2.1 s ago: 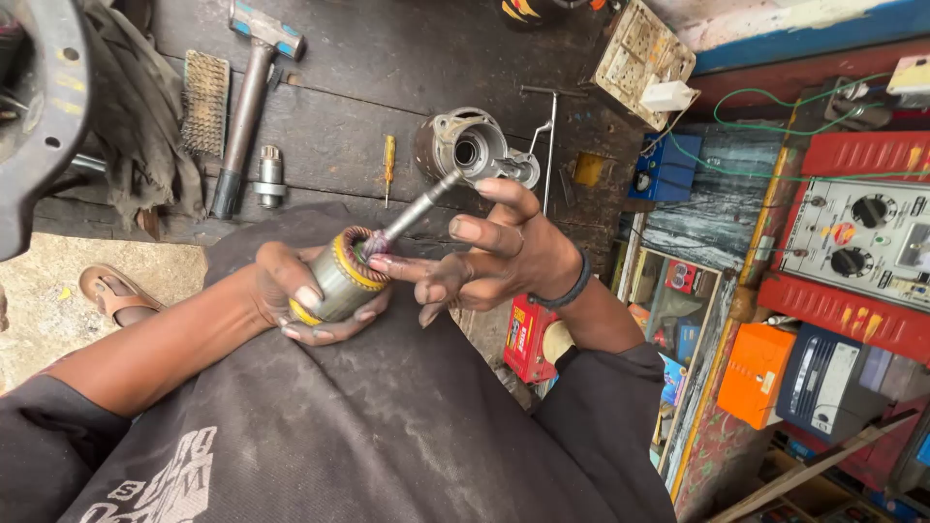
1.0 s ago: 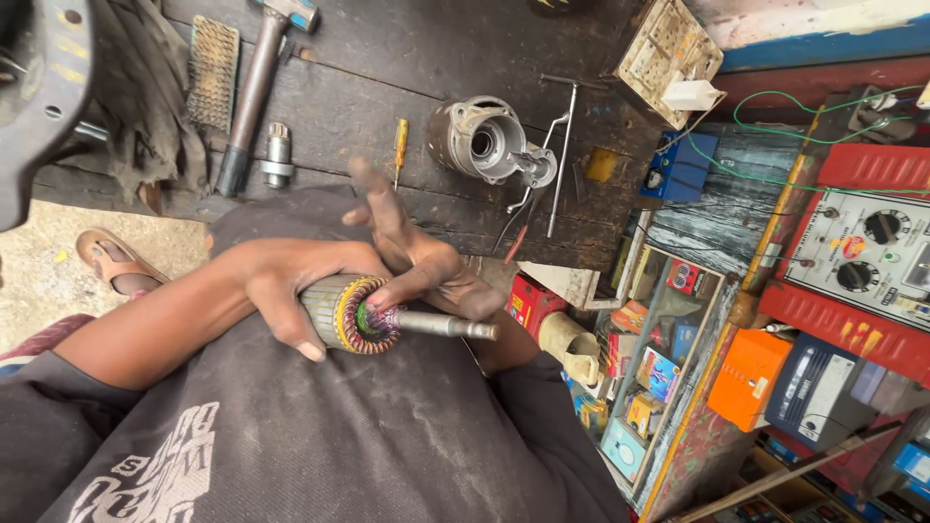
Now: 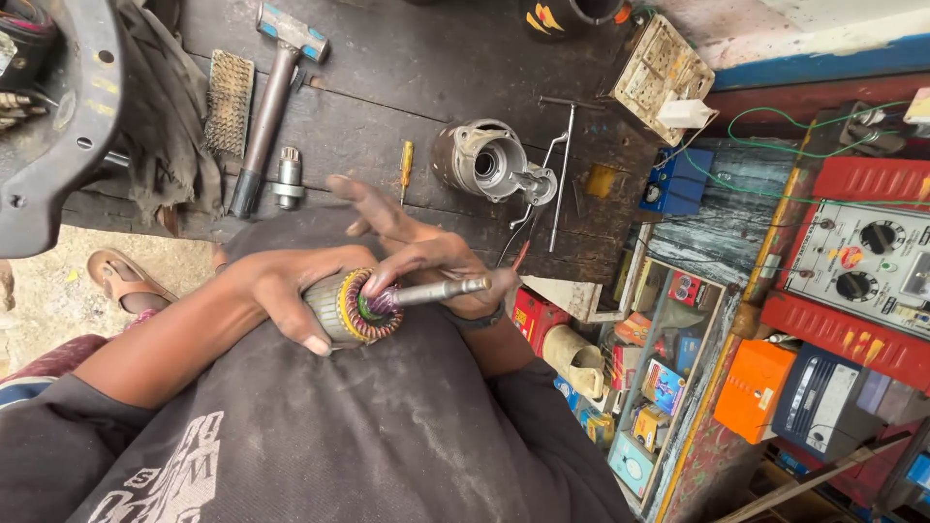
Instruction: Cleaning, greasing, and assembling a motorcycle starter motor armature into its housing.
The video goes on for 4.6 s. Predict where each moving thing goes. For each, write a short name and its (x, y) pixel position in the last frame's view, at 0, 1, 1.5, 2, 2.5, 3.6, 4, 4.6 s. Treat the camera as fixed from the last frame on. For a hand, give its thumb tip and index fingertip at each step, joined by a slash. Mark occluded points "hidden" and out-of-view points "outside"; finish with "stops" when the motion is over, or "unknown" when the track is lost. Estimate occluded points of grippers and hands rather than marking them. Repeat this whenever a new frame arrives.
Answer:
starter motor armature with yellow bands: (353, 308) (371, 247) (358, 236) (348, 238) (354, 234) (345, 229) (338, 205) (318, 170)
left hand: (313, 345)/(374, 303) (379, 296)/(403, 252) (379, 272)/(380, 223) (369, 277)/(367, 230) (372, 273)/(377, 228) (374, 258)/(372, 196) (353, 208)/(338, 170) (351, 192)/(332, 132)
right hand: (524, 267)/(376, 289) (465, 422)/(563, 307) (358, 328)/(447, 240) (435, 297)/(548, 226) (406, 298)/(445, 250) (335, 293)/(433, 279) (268, 309)/(323, 210) (452, 249)/(522, 173)

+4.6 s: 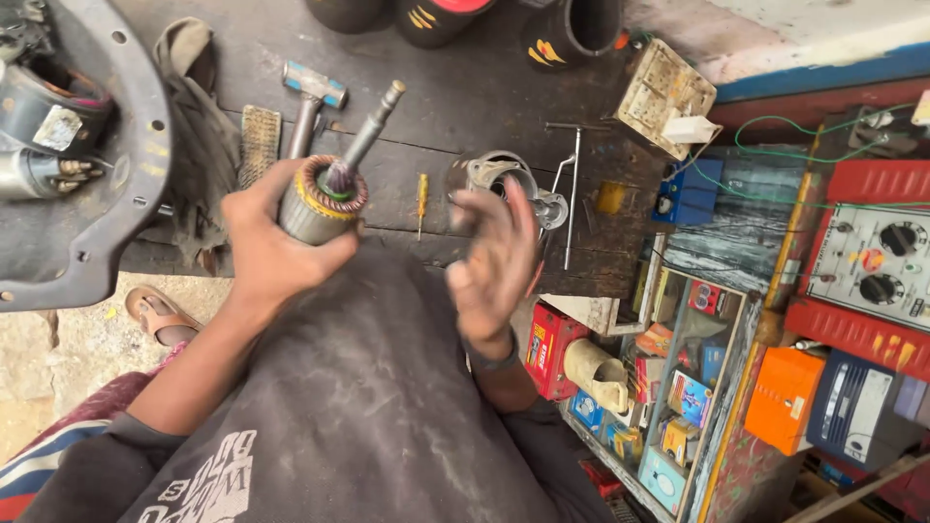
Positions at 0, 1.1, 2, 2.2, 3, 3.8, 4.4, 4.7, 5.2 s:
starter motor armature with yellow bands: (320, 203) (335, 224) (372, 259) (386, 278) (437, 290) (504, 297) (503, 285) (499, 273) (442, 318)
left hand: (353, 221)/(330, 166) (367, 240)/(351, 196) (391, 296)/(391, 262) (407, 310)/(408, 275) (465, 308)/(415, 277) (533, 317)/(503, 284) (511, 315)/(488, 278) (491, 307)/(476, 266) (455, 347)/(436, 306)
right hand: (451, 268)/(515, 188) (454, 320)/(500, 157) (454, 309)/(457, 216) (426, 295)/(412, 214) (484, 294)/(479, 222) (577, 250)/(588, 235) (551, 242)/(547, 242) (547, 253)/(547, 245) (542, 271)/(546, 265)

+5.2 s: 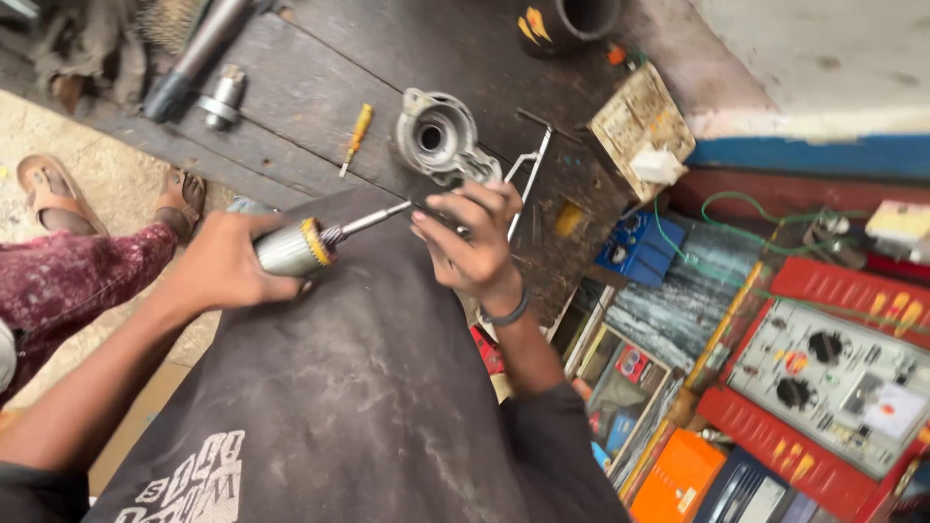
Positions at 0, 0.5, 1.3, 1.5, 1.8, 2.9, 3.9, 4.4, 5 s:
starter motor armature with yellow bands: (294, 248) (132, 264) (84, 208) (116, 210) (164, 220) (254, 260) (278, 284) (277, 251) (259, 271)
steel starter drive pinion gear: (224, 97) (224, 97) (335, 152) (321, 145) (331, 125) (330, 186) (365, 219) (361, 183) (361, 217)
small dark fork lever: (443, 219) (254, 118) hidden hidden hidden hidden hidden hidden hidden
left hand: (295, 285)/(294, 235) (161, 297)/(164, 255) (107, 244)/(79, 189) (133, 241)/(115, 173) (179, 251)/(162, 191) (274, 296)/(287, 263) (276, 343)/(310, 282) (289, 302)/(301, 259) (257, 326)/(286, 260)
right hand: (414, 227)/(418, 219) (248, 124)/(253, 101) (306, 111)/(304, 102) (298, 94)/(309, 70) (303, 82)/(329, 51) (255, 193)/(209, 82) (255, 243)/(238, 196) (247, 199)/(241, 162) (226, 255)/(219, 239)

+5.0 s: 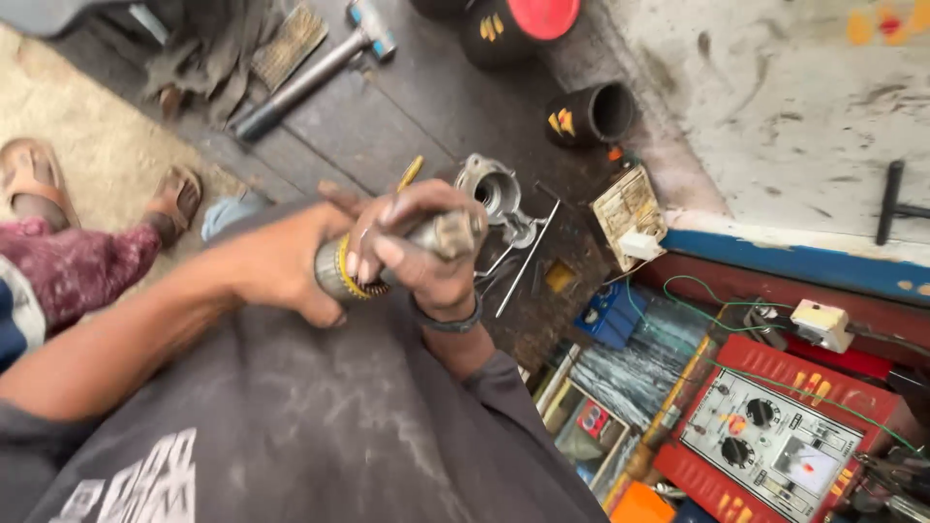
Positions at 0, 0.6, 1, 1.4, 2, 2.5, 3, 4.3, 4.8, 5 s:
starter motor armature with yellow bands: (346, 270) (345, 247) (370, 259) (377, 247) (396, 257) (404, 231) (415, 247) (428, 293) (452, 293) (480, 290)
steel starter drive pinion gear: (433, 240) (431, 227) (456, 231) (467, 217) (471, 211) (481, 195) (476, 181) (474, 262) (460, 253) (486, 235)
left hand: (336, 318)/(368, 265) (354, 288)/(361, 245) (359, 304)/(394, 252) (374, 296)/(384, 243) (407, 302)/(416, 238) (412, 274)/(412, 235) (417, 278)/(443, 245) (400, 347)/(442, 230) (426, 329)/(482, 301) (460, 313)/(499, 249)
right hand: (388, 240)/(392, 225) (398, 210)/(409, 191) (423, 234)/(440, 205) (438, 223)/(447, 211) (431, 208)/(434, 185) (454, 179)/(461, 153) (455, 181)/(454, 141) (484, 262)/(478, 239) (472, 249)/(452, 247) (491, 240)/(467, 230)

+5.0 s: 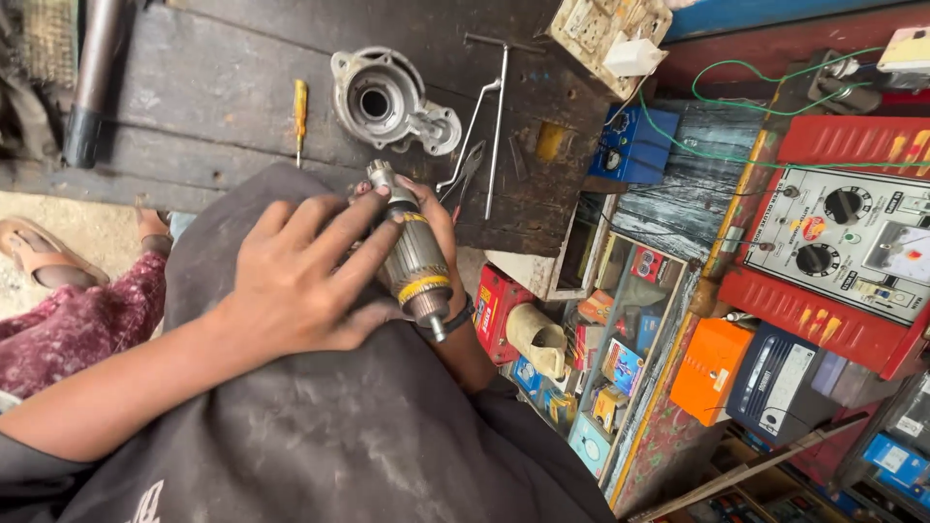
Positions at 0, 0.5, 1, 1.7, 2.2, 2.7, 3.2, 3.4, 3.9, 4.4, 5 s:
starter motor armature with yellow bands: (413, 259) (387, 274) (319, 243) (282, 248) (263, 260) (275, 157) (364, 95) (375, 89) (390, 89) (394, 99) (380, 101)
steel starter drive pinion gear: (389, 189) (367, 175) hidden hidden hidden hidden hidden hidden hidden hidden hidden
aluminium starter nose housing: (385, 102) (385, 102) (385, 102) (459, 89) (357, 98) (367, 93) (407, 121) (411, 121) (417, 115) (413, 121) (401, 123)
left hand: (391, 307)/(392, 221) (388, 306)/(393, 195) (344, 285)/(349, 193) (312, 284)/(312, 200) (301, 297)/(291, 209) (322, 214)/(320, 107) (379, 136)/(376, 81) (390, 132)/(383, 87) (410, 126)/(400, 84) (411, 133)/(400, 87) (385, 139)/(398, 87)
right hand: (413, 179)/(375, 183) (402, 180)/(352, 169) (392, 197)/(404, 174) (467, 132)/(463, 99) (396, 133)/(389, 65) (414, 142)/(437, 79) (401, 154)/(430, 101) (420, 149)/(444, 106) (427, 148)/(440, 115) (411, 151)/(427, 102) (406, 142)/(422, 94)

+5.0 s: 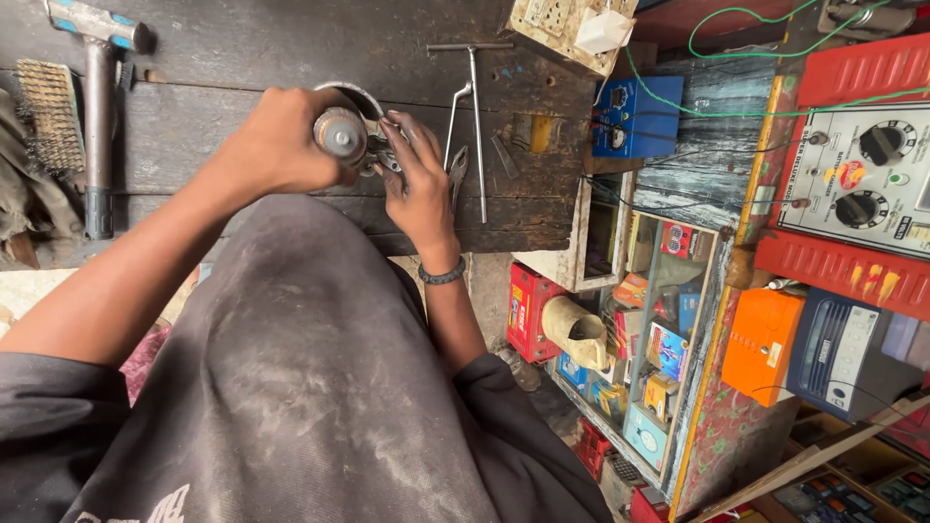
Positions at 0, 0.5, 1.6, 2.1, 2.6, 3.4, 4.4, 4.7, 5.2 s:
aluminium starter nose housing: (376, 148) (376, 143) (374, 140) (349, 136) stops
left hand: (351, 170)/(358, 118) (360, 175)/(341, 113) (337, 172)/(325, 94) (219, 167)/(182, 129) (208, 262)/(187, 251) outside outside outside outside
right hand: (382, 166)/(385, 119) (382, 162)/(388, 112) (386, 164)/(387, 105) (387, 155)/(405, 106) (422, 142)/(417, 121) (428, 134)/(432, 109) outside (24, 217)/(10, 208) outside

